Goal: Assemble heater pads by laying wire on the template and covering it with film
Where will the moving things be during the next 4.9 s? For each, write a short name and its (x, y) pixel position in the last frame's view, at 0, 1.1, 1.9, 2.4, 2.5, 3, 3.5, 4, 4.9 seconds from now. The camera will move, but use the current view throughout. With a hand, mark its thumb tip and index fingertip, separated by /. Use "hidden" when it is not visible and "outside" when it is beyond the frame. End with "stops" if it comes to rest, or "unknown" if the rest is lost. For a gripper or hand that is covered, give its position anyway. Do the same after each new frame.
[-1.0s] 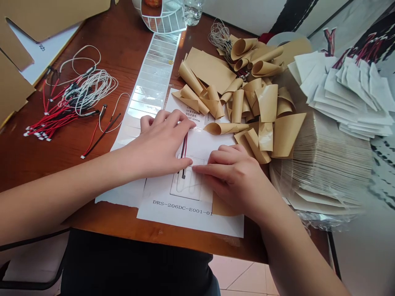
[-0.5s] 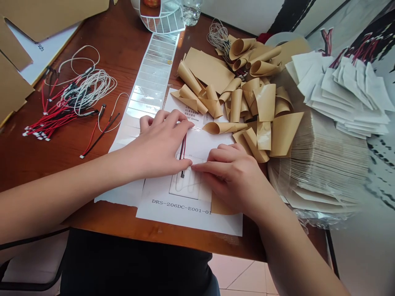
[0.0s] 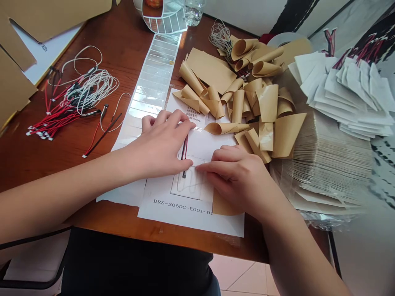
right hand: (204, 165)/(197, 173) (212, 166)/(202, 175) (209, 166)/(204, 177) (216, 167)/(209, 174) (215, 167)/(211, 174) (216, 182)/(207, 173) (223, 190)/(211, 188) (222, 181)/(213, 173) (199, 198)/(193, 198)

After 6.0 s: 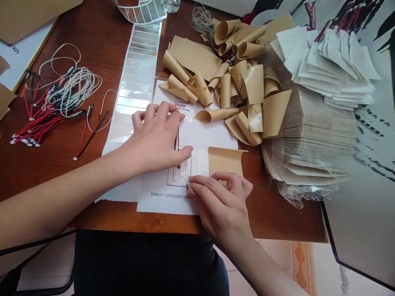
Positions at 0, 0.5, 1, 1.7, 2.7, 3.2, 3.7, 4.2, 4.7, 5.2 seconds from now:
left hand: (189, 148)/(183, 121) (192, 160)/(182, 123) (192, 159)/(183, 119) (187, 135)/(188, 120) (184, 181)/(182, 186) (183, 169)/(182, 176) (180, 170)/(181, 177) (183, 171)/(185, 178) (184, 169)/(183, 176) (182, 165)/(181, 171)
right hand: (195, 186)/(188, 188) (196, 191)/(189, 193) (209, 195)/(201, 197) (217, 184)/(205, 183) (210, 179)/(195, 181) (208, 179)/(191, 181) (206, 179)/(191, 186) stops

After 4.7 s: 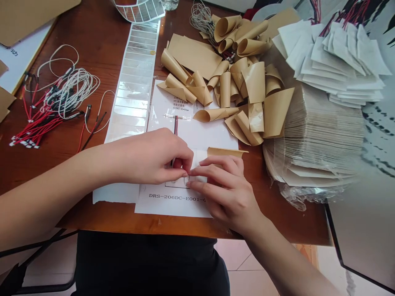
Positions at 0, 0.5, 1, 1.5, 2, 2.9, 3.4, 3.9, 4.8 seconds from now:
left hand: (182, 171)/(181, 177) (180, 166)/(179, 172) (179, 165)/(180, 171) (181, 165)/(181, 170) (182, 163)/(181, 167) (182, 161)/(178, 165) (178, 158)/(184, 163) (175, 166)/(177, 171) (178, 169)/(177, 173)
right hand: (204, 181)/(190, 188) (205, 181)/(191, 188) (206, 180)/(191, 188) (207, 179)/(190, 186) (206, 180)/(188, 185) (206, 178)/(185, 182) (204, 177)/(186, 182) (204, 180)/(186, 182) (199, 182)/(178, 181)

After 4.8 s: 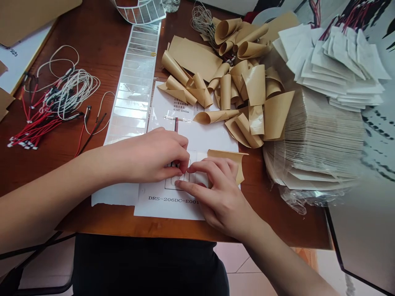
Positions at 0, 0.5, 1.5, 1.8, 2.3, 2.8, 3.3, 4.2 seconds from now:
left hand: (178, 171)/(177, 176) (178, 170)/(177, 176) (177, 165)/(176, 173) (178, 162)/(174, 170) (177, 162)/(173, 170) (179, 162)/(178, 168) stops

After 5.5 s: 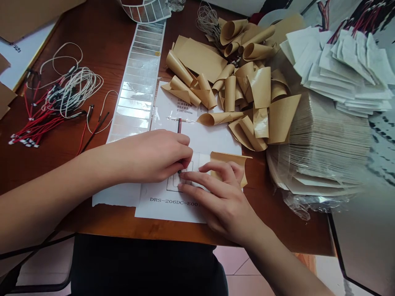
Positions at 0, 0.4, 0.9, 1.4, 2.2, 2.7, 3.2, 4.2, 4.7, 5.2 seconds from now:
left hand: (181, 163)/(180, 171) (182, 163)/(181, 168) (183, 158)/(184, 158) (181, 161)/(183, 161) (181, 158)/(185, 157) (182, 164)/(184, 161) (182, 166)/(185, 159) stops
right hand: (200, 190)/(182, 188) (199, 190)/(181, 188) (198, 190)/(181, 189) (198, 189)/(182, 188) (200, 189)/(183, 188) (202, 180)/(190, 174) (200, 179)/(188, 171) (198, 182)/(187, 170) stops

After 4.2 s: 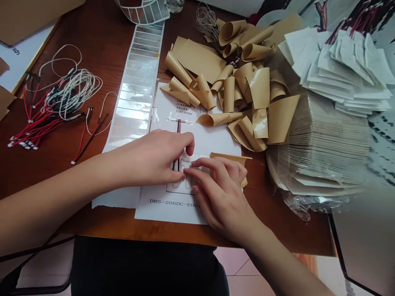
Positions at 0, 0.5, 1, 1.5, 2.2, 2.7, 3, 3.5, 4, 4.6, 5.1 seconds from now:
left hand: (182, 172)/(187, 157) (181, 172)/(186, 158) (180, 172)/(185, 158) (182, 171)/(185, 160) (182, 161)/(185, 149) stops

